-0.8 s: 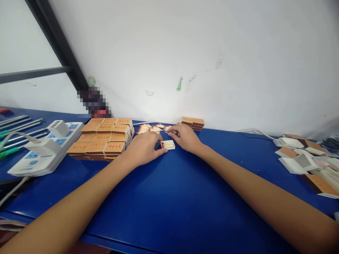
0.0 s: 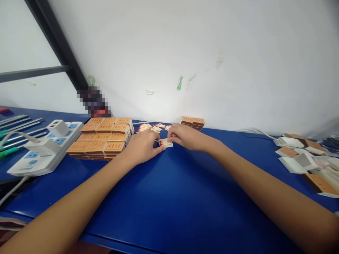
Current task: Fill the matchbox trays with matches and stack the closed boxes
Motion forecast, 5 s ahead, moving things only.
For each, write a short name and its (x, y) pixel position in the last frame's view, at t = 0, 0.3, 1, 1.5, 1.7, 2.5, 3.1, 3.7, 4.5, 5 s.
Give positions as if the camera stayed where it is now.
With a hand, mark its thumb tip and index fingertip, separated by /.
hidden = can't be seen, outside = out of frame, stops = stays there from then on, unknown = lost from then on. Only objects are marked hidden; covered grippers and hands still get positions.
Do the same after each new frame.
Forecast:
right hand: (169, 139)/(171, 141) (169, 130)/(171, 133) (168, 134)/(167, 134) (171, 134)/(173, 135) (172, 133)/(174, 135) (171, 136)/(173, 137) (169, 140)/(171, 142) (171, 135)/(172, 137) (169, 135)/(170, 138) (170, 135)/(173, 134)

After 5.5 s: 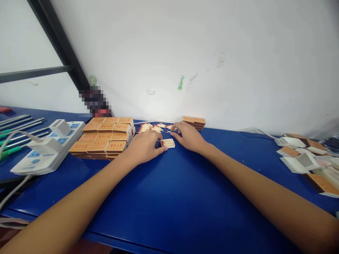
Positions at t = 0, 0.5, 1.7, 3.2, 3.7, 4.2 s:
right hand: (173, 133)/(172, 132) (172, 132)/(174, 135) (175, 130)/(177, 132) (171, 133)/(172, 134) (170, 138)/(173, 140) (169, 140)/(172, 142)

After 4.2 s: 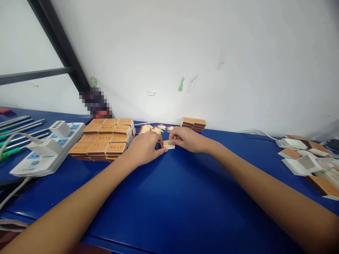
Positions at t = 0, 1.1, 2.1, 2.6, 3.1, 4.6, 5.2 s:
orange matchbox sleeve: (200, 122) (200, 122) (200, 123) (199, 126) (183, 138) (94, 132) (87, 137)
left hand: (165, 148)/(161, 144) (166, 149)/(161, 144) (167, 147)/(162, 143) (167, 145)/(162, 141) (167, 144)/(163, 140) (107, 137)/(106, 127) (80, 133)/(76, 130)
right hand: (170, 141)/(173, 143) (167, 140)/(173, 141) (200, 128)/(202, 121) (200, 133)/(200, 126) (187, 145)/(186, 137) (192, 126)/(191, 125) (194, 128)/(196, 129)

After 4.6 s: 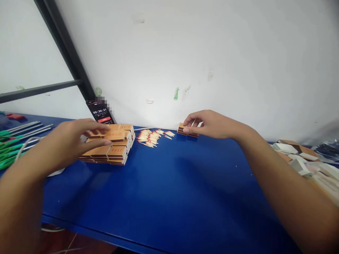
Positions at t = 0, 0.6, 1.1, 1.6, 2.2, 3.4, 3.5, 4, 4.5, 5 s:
orange matchbox sleeve: (99, 137) (92, 141) stops
white matchbox tray: hidden hidden hidden (288, 170) (186, 157) (163, 149) (162, 150) (164, 151) (163, 150) (162, 149)
left hand: (109, 141)/(109, 132) (86, 137)/(82, 134) (172, 148)/(171, 149) (173, 156)/(173, 158) (178, 169)/(175, 150) (161, 154)/(158, 149) stops
right hand: (185, 132)/(185, 131) (187, 134)/(189, 134) (200, 126)/(202, 125) (256, 144)/(265, 144) (193, 161)/(198, 166) (170, 148)/(170, 151) (168, 150)/(169, 152) (168, 137)/(170, 139) (170, 137)/(170, 137) (168, 140)/(170, 142)

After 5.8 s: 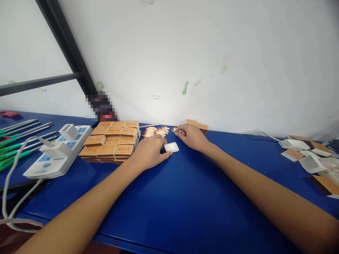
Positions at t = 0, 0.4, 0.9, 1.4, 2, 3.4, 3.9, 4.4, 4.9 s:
right hand: (177, 133)/(176, 134) (176, 133)/(177, 135) (177, 134)/(178, 137) (175, 143)/(177, 145) (179, 141)/(180, 143) (178, 140)/(178, 142) (180, 131)/(179, 133) (178, 134)/(179, 136) (180, 137)/(181, 138)

